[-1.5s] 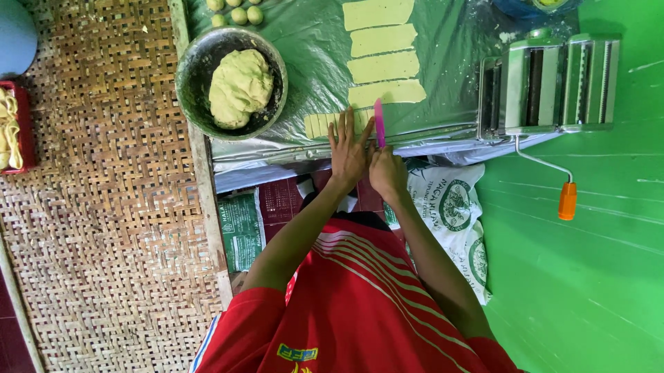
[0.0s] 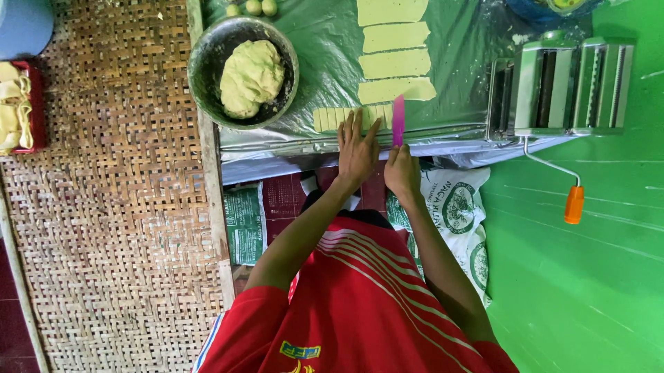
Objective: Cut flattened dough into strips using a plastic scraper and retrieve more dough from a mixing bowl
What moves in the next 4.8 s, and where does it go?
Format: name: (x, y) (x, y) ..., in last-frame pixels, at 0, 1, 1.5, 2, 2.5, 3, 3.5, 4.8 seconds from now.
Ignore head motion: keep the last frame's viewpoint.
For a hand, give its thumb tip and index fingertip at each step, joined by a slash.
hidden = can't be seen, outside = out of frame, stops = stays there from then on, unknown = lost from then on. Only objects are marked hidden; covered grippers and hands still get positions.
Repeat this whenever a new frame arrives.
pink plastic scraper: (398, 124) (393, 125) (401, 129) (414, 129) (425, 128) (413, 125) (410, 120) (436, 105)
left hand: (374, 140)/(379, 120) (384, 142)/(390, 117) (383, 139)/(388, 119) (394, 126)/(396, 108) (406, 126)/(408, 123) (292, 90)/(291, 85) (248, 114)/(249, 94) (392, 116)/(392, 119)
right hand: (395, 147)/(394, 154) (390, 151)/(390, 155) (397, 151)/(398, 159) (413, 153)/(406, 163) (420, 155)/(413, 167) (408, 150)/(402, 161) (406, 145)/(398, 157) (421, 132)/(420, 144)

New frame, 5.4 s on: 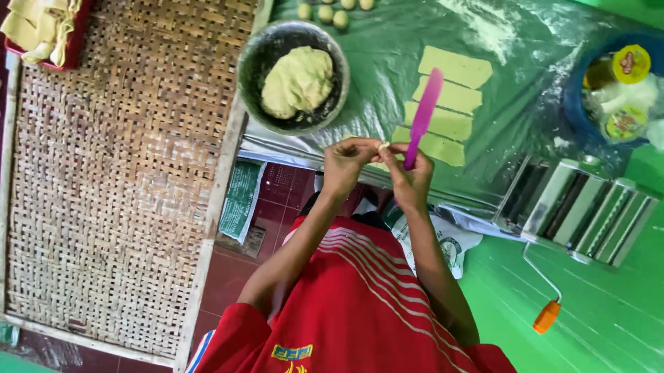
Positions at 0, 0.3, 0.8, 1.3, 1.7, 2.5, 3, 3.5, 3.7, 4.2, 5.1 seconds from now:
pink plastic scraper: (423, 114) (371, 101) (324, 93) (329, 75) (344, 68) (355, 69) (361, 75) (369, 78) (398, 108) (463, 169) (449, 168)
large lump of dough: (297, 82) (297, 82) (297, 82) (297, 82) (293, 85) (300, 92) (297, 94) (300, 94) (289, 95) (282, 92) (282, 92)
small dough scrap: (383, 146) (337, 131) (305, 120) hidden hidden hidden hidden hidden hidden hidden hidden
left hand: (385, 146)/(382, 140) (339, 127)/(339, 122) (310, 120)/(310, 120) (310, 90)/(309, 85) (301, 96)/(274, 51) (299, 95)/(291, 69) (301, 99)/(297, 70) (299, 95)/(295, 68) (285, 75)/(291, 51) (406, 158)/(418, 151) (441, 170)/(445, 163)
right hand: (379, 150)/(383, 145) (335, 137)/(341, 131) (301, 117)/(303, 116) (303, 107)/(310, 100) (313, 97)/(320, 90) (323, 98)/(325, 96) (331, 105)/(331, 101) (339, 106)/(340, 103) (368, 134)/(369, 129) (447, 190)/(440, 190) (435, 194)/(438, 193)

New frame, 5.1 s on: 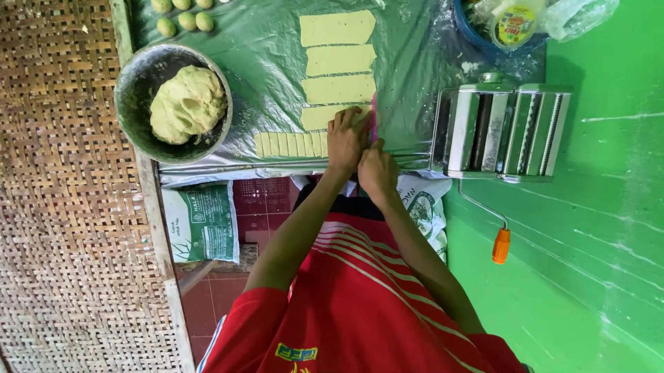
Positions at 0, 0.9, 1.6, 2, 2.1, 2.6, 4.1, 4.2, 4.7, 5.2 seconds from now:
pink plastic scraper: (375, 120) (389, 123) (420, 127) (346, 94) (269, 82) (186, 67) (358, 127) stops
small dough scrap: hidden hidden (386, 104) (316, 129) (265, 130) hidden hidden hidden hidden hidden
left hand: (370, 125)/(372, 116) (371, 123)/(372, 112) (389, 104)/(385, 107) (319, 125)/(317, 124) (266, 131)/(264, 129) (185, 109)/(182, 104) (271, 111)/(272, 96) (308, 123)/(313, 112) (351, 129)/(354, 109) (356, 126)/(356, 108)
right hand: (369, 151)/(374, 148) (382, 151)/(383, 150) (413, 155)/(401, 160) (333, 135)/(337, 128) (273, 129)/(273, 123) (191, 113)/(195, 109) (351, 153)/(352, 154) (354, 157)/(357, 157) (361, 154)/(361, 151) (353, 163)/(357, 158)

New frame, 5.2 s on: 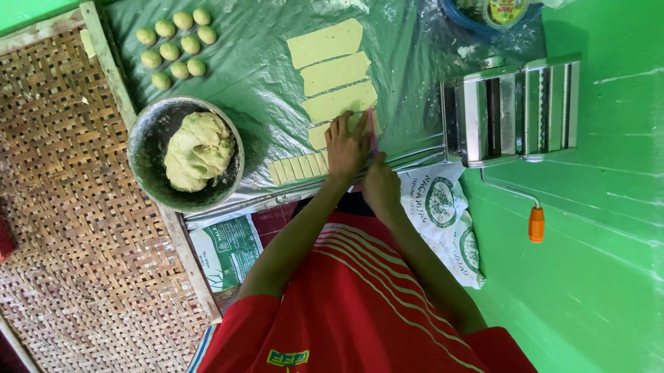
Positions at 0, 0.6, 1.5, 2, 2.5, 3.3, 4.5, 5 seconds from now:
left hand: (370, 134)/(366, 116) (367, 132)/(363, 114) (366, 133)/(362, 118) (367, 132)/(363, 116) (366, 133)/(362, 117) (364, 132)/(359, 116) (355, 133)/(354, 120) (357, 132)/(356, 119)

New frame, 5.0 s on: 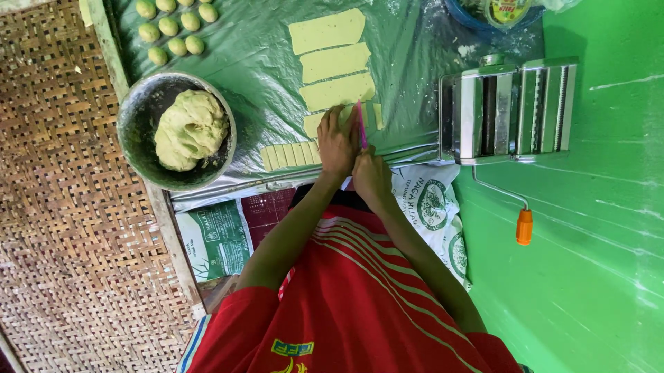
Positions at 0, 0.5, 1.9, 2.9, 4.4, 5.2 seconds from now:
left hand: (356, 122)/(356, 109) (355, 123)/(356, 109) (358, 122)/(357, 108) (352, 124)/(353, 112) (343, 125)/(341, 114) (346, 123)/(347, 110)

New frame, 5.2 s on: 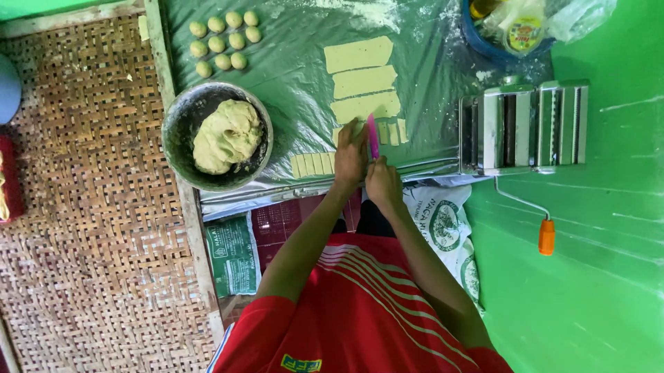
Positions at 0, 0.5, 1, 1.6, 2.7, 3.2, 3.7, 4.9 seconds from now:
pink plastic scraper: (373, 139) (370, 143) (372, 136) (375, 146) (393, 147) (388, 145) (365, 140) (362, 143)
left hand: (366, 137)/(367, 125) (366, 138)/(366, 127) (366, 138)/(366, 127) (364, 139)/(366, 130) (371, 140)/(371, 122) (375, 149)/(371, 128) (355, 142)/(355, 129) (356, 137)/(356, 128)
right hand: (373, 163)/(375, 168) (370, 168)/(374, 171) (371, 161)/(375, 166) (372, 173)/(374, 177) (389, 168)/(388, 176) (383, 168)/(379, 178) (366, 163)/(366, 170) (358, 169)/(361, 176)

